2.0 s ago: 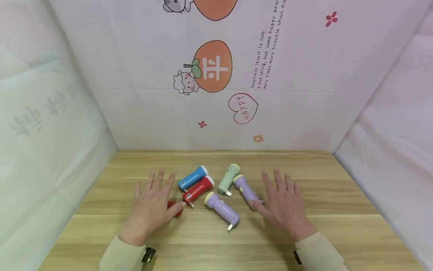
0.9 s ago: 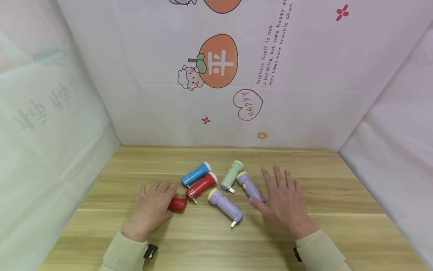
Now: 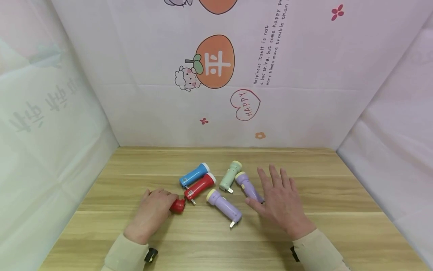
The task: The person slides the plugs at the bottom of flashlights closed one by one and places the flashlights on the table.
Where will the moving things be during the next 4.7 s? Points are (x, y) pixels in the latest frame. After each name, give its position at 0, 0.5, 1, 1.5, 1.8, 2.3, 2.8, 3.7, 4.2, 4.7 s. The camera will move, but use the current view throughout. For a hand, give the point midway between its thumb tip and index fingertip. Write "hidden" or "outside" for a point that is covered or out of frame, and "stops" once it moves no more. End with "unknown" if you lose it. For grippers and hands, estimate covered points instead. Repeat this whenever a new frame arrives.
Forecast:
all-red flashlight: (169, 202) (169, 202) (169, 202) (170, 200) (172, 199) (178, 199) (185, 199) (193, 201) (197, 202) (200, 204)
left hand: (177, 206) (177, 206) (178, 206) (180, 204) (182, 203) (189, 202) (195, 201) (201, 203) (206, 204) (209, 205)

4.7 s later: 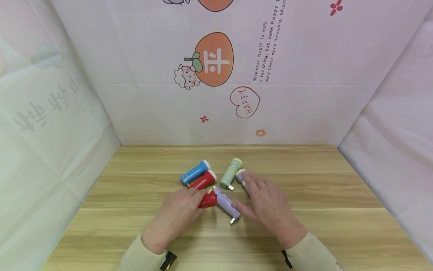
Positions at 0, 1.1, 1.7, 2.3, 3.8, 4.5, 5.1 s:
all-red flashlight: (200, 200) (207, 203) (208, 204) (210, 204) (212, 207) stops
left hand: (209, 201) (215, 204) (217, 205) (218, 205) (220, 208) stops
right hand: (242, 188) (235, 196) (233, 199) (230, 202) (226, 205) stops

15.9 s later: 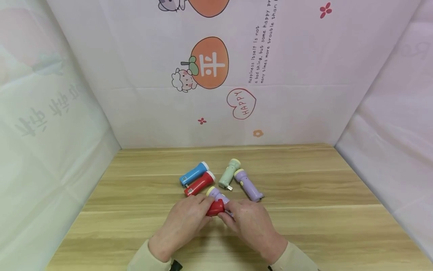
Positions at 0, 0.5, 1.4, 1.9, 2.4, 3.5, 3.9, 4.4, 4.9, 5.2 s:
all-red flashlight: (208, 209) (203, 207) (184, 206) (169, 199) (168, 195) (166, 191) (164, 191) stops
left hand: (218, 208) (212, 207) (193, 206) (179, 202) (177, 201) (172, 198) (171, 199) (173, 194) stops
right hand: (228, 216) (231, 208) (247, 196) stops

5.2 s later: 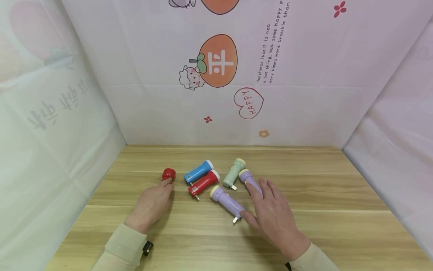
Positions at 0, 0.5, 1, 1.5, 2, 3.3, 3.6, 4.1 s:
left hand: (175, 189) (175, 188) (175, 189) (174, 191) (178, 185) (201, 174) (202, 174) (202, 178)

